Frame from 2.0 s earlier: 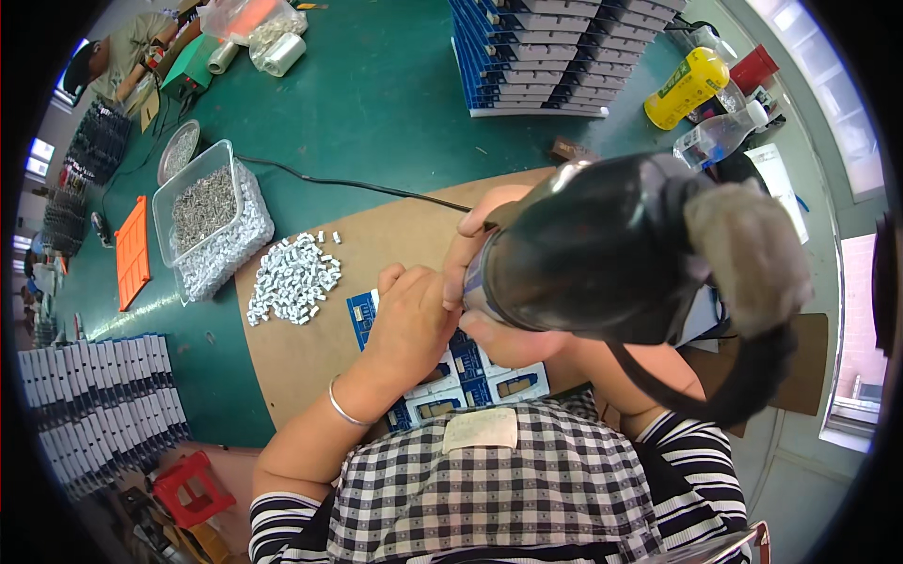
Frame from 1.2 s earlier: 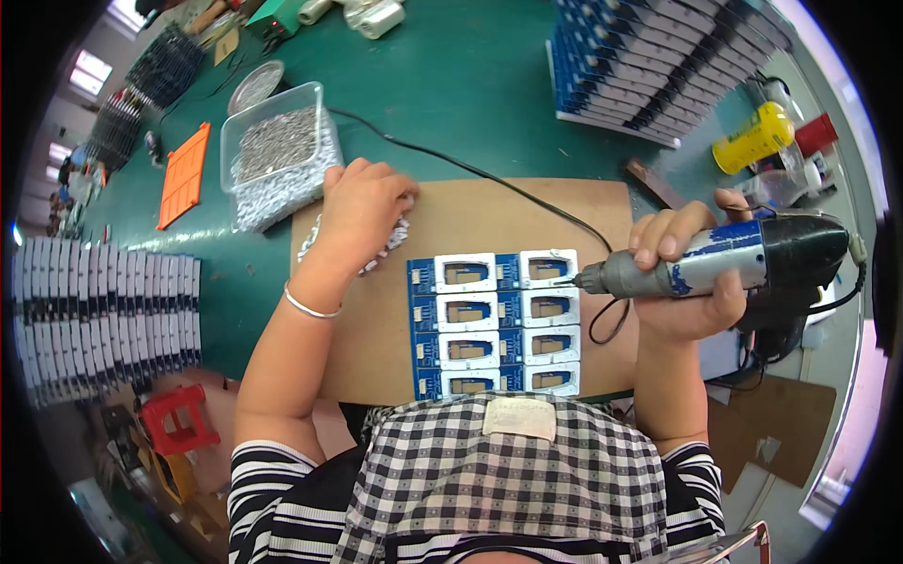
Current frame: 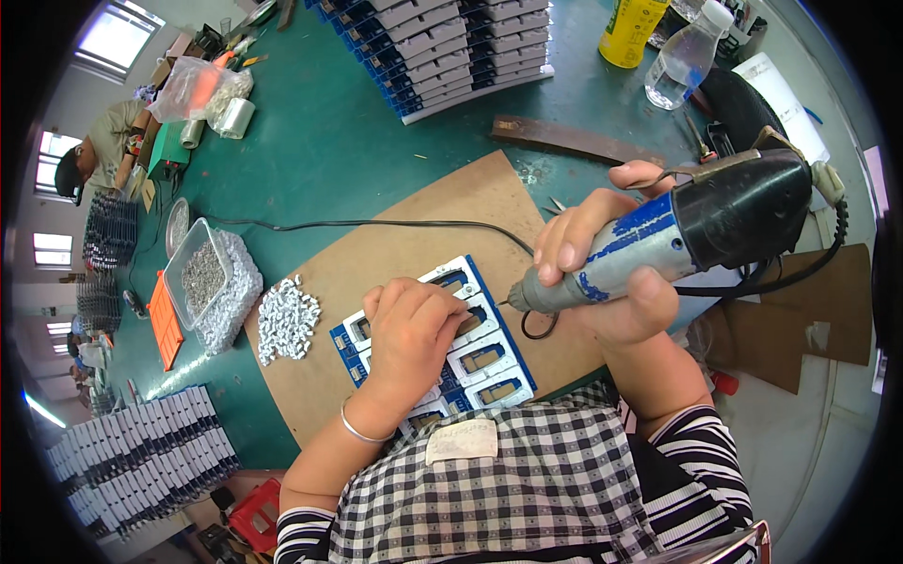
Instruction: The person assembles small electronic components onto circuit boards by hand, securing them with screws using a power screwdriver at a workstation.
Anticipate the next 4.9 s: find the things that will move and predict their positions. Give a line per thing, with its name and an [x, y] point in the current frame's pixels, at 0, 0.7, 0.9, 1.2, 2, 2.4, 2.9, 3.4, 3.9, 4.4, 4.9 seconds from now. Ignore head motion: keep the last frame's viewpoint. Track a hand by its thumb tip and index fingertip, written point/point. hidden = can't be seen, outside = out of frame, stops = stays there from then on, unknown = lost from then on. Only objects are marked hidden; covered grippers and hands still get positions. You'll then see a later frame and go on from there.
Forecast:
blue, grey and black power screwdriver: [660, 237] [642, 257] [596, 277] [561, 275] [540, 289] [543, 285] [525, 262] [498, 171] [514, 186] [580, 199] [575, 257]
left hand: [454, 316]/[457, 308] [457, 315]/[459, 308] [463, 311]/[464, 296] [461, 311]/[458, 293] [469, 309]/[465, 291] [469, 309]/[465, 290] [462, 313]/[455, 300] [462, 313]/[453, 284] [498, 356]/[528, 354] [509, 320]/[488, 290] [491, 308]/[461, 270]
right hand: [641, 277]/[612, 155] [573, 319]/[569, 159] [488, 352]/[495, 182] [518, 377]/[521, 223] [463, 353]/[445, 217] [463, 348]/[448, 225] [436, 331]/[423, 229] [458, 247]/[440, 160] [514, 184]/[435, 154] [564, 212]/[516, 123] [541, 280]/[545, 149]

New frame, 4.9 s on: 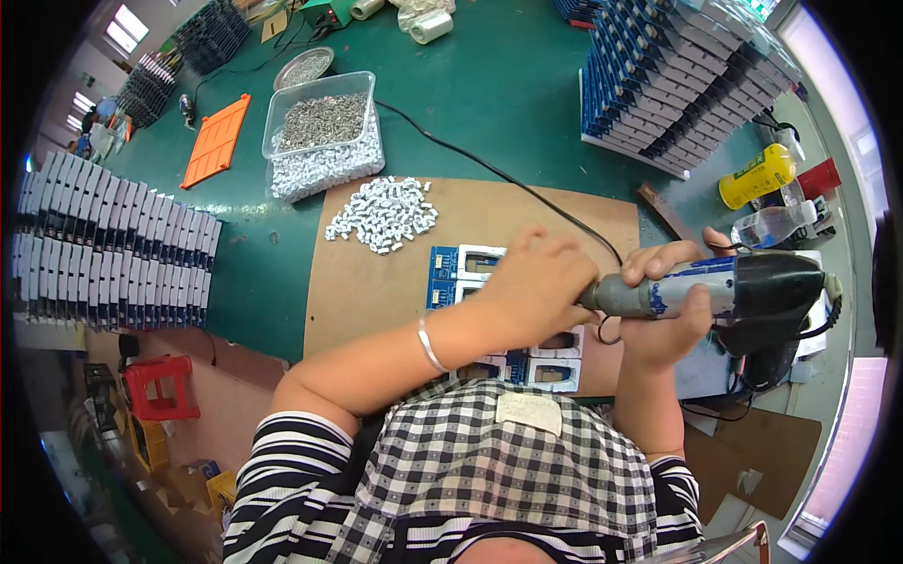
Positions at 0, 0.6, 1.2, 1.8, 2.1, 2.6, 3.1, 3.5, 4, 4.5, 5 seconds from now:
blue, grey and black power screwdriver: [710, 288] [722, 281] [728, 308] [737, 313] [728, 315] [709, 308] [659, 252] [723, 301] [717, 314] [726, 316] [709, 311]
small white plastic clip: hidden [469, 202] [569, 310] [569, 319] [573, 313] [567, 306] hidden hidden hidden hidden hidden
small white plastic clip: hidden hidden hidden hidden hidden hidden hidden hidden hidden [508, 292] [532, 317]
left hand: [587, 306]/[588, 265] [463, 205]/[464, 200] [548, 318]/[563, 315] [553, 322]/[561, 322] [558, 318]/[573, 304] [564, 321]/[576, 301] [559, 320]/[579, 281] [532, 292]/[544, 270] [443, 207]/[444, 203] [491, 290]/[506, 284] [515, 321]/[524, 316]
right hand: [704, 286]/[714, 226] [743, 277]/[727, 232] [713, 306]/[722, 259] [725, 315]/[729, 258] [683, 324]/[705, 247] [627, 322]/[674, 242] [565, 309]/[614, 220] [737, 315]/[725, 234] [704, 339]/[717, 249] [705, 338]/[715, 247] [699, 331]/[688, 254]

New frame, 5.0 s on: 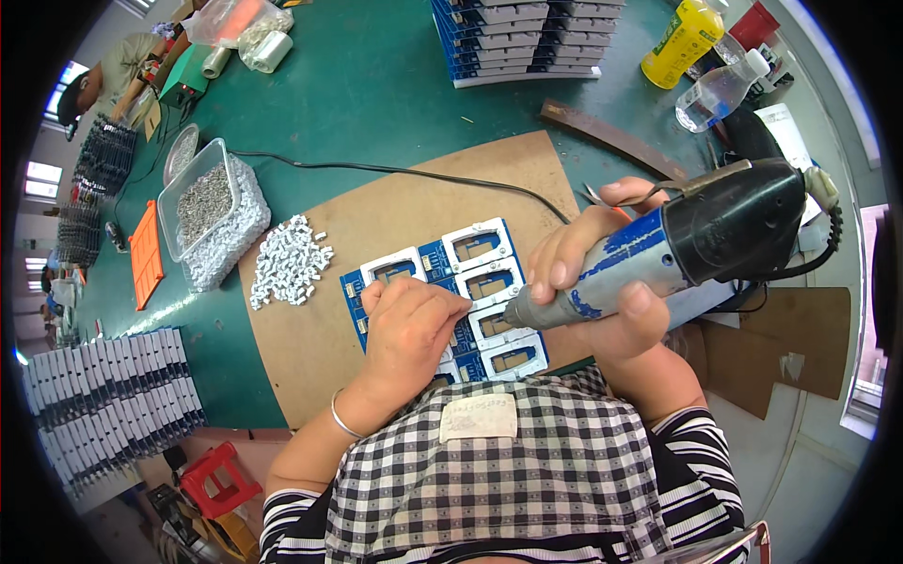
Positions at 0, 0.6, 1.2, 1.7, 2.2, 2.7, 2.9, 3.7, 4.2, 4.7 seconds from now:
blue, grey and black power screwdriver: [656, 250] [604, 281] [545, 280] [602, 225] [645, 272] [677, 230] [672, 216] [680, 304] [680, 342] [661, 375]
small white plastic clip: hidden hidden hidden hidden hidden [394, 262] [462, 298] [483, 341] [486, 341] [494, 338]
left hand: [454, 315]/[458, 308] [460, 312]/[468, 285] [459, 313]/[459, 291] [440, 299]/[438, 287] [330, 254]/[324, 247] [379, 277]/[388, 259] [443, 308]/[452, 296] [468, 350]/[474, 346] [470, 350]/[477, 344] [474, 349]/[482, 339]
right hand: [645, 289]/[604, 177] [502, 362]/[522, 199] [445, 315]/[454, 210] [605, 248]/[566, 136] [611, 314]/[599, 171] [661, 274]/[630, 145] [687, 240]/[630, 128] [691, 331]/[653, 218] [649, 383]/[641, 227] [563, 423]/[603, 273]

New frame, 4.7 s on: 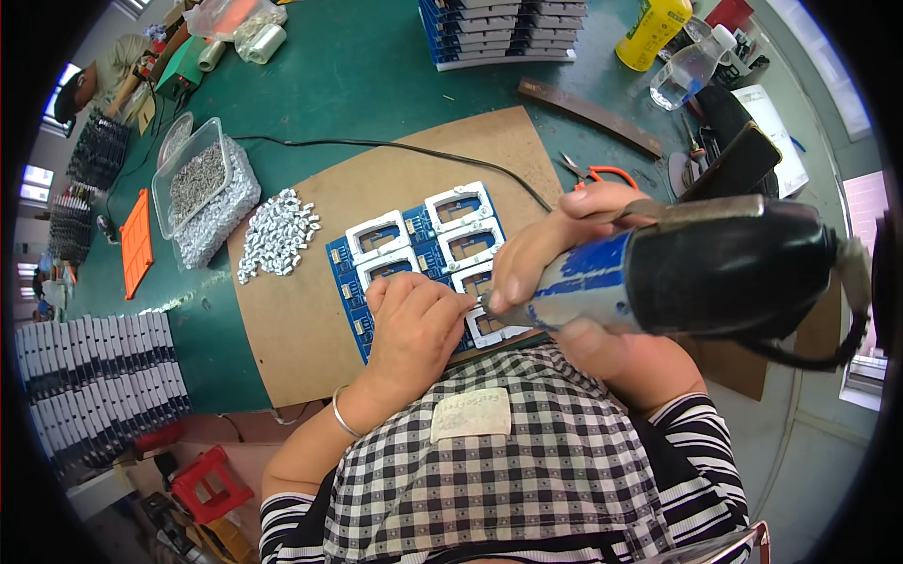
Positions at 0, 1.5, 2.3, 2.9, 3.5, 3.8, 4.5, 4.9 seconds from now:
blue, grey and black power screwdriver: [642, 278] [579, 266] [532, 244] [544, 176] [600, 175] [613, 193] [680, 280] [639, 210]
left hand: [458, 315]/[465, 301] [459, 310]/[467, 283] [458, 317]/[459, 266] [467, 319]/[458, 279] [538, 311]/[525, 290] [559, 345]/[542, 362] [566, 378]/[554, 369] [552, 365]/[537, 350]
right hand: [548, 339]/[569, 186] [506, 342]/[513, 216] [425, 332]/[404, 236] [509, 228]/[478, 147] [613, 164]/[554, 123] [654, 185]/[580, 141] [737, 321]/[686, 264] [699, 253]/[623, 144]

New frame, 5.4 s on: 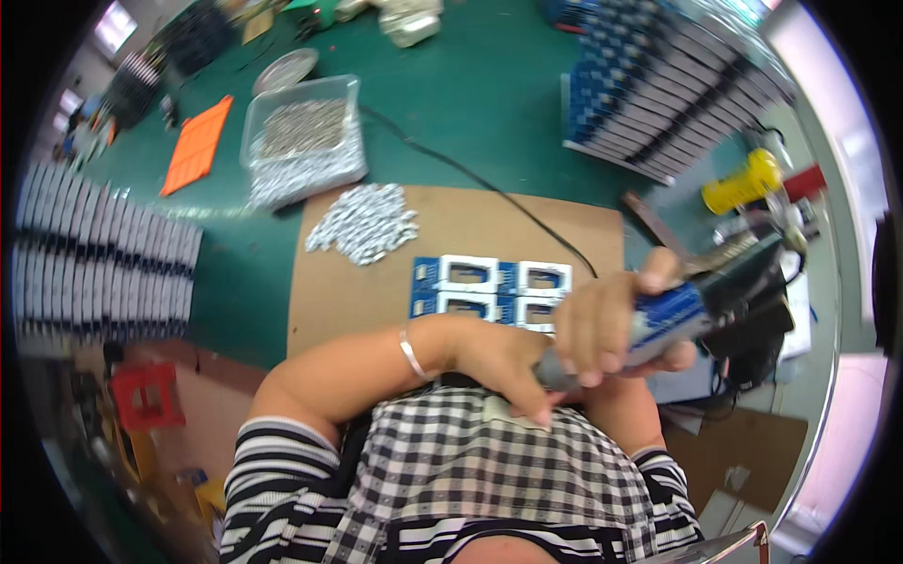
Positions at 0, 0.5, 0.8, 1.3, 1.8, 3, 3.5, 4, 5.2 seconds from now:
blue, grey and black power screwdriver: [663, 317] [639, 271] [642, 276] [673, 303] [679, 321] [707, 340] [703, 340] [682, 339] [706, 339]
small white plastic clip: hidden hidden hidden [394, 186] [496, 302] [542, 340] [548, 332] [547, 328] hidden
left hand: [546, 427]/[541, 412] [387, 195]/[392, 177] [382, 204]/[384, 194] [379, 193]/[385, 178] [490, 307]/[497, 292] [521, 341]/[537, 342] [532, 338]/[549, 320] [531, 339]/[552, 318] [441, 240]/[448, 229]
right hand: [699, 358]/[658, 265] [674, 250]/[646, 233] [679, 257]/[653, 239] [715, 289]/[693, 260] [711, 309]/[695, 279] [721, 349]/[715, 290] [649, 360]/[678, 268] [594, 348]/[647, 273] [731, 354]/[727, 271]

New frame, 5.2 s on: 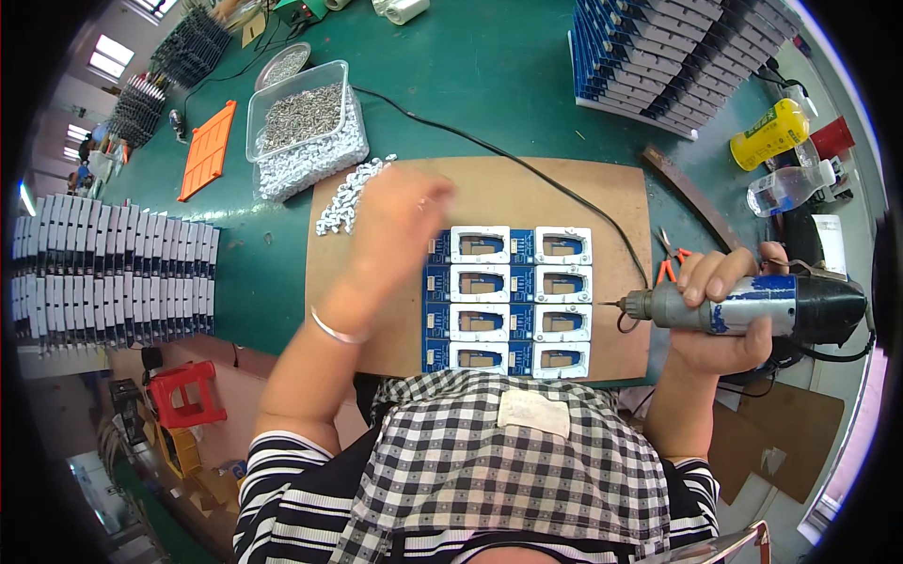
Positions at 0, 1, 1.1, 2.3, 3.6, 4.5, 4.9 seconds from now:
blue, grey and black power screwdriver: [745, 306] [747, 346] [748, 347] [715, 359] [741, 336] [730, 349] [734, 361]
small white plastic clip: hidden hidden hidden hidden hidden [419, 184] [451, 213]
left hand: [450, 209]/[455, 196] [562, 338]/[569, 330] [561, 337]/[567, 330] [566, 335]/[581, 323] [439, 229]/[442, 223] [414, 184]/[410, 179] [447, 219]/[449, 208]
right hand: [773, 325]/[764, 226] [759, 356]/[755, 284] [759, 358]/[756, 286] [647, 367]/[697, 269] [748, 367]/[754, 253] [729, 368]/[743, 275] [720, 379]/[742, 290]

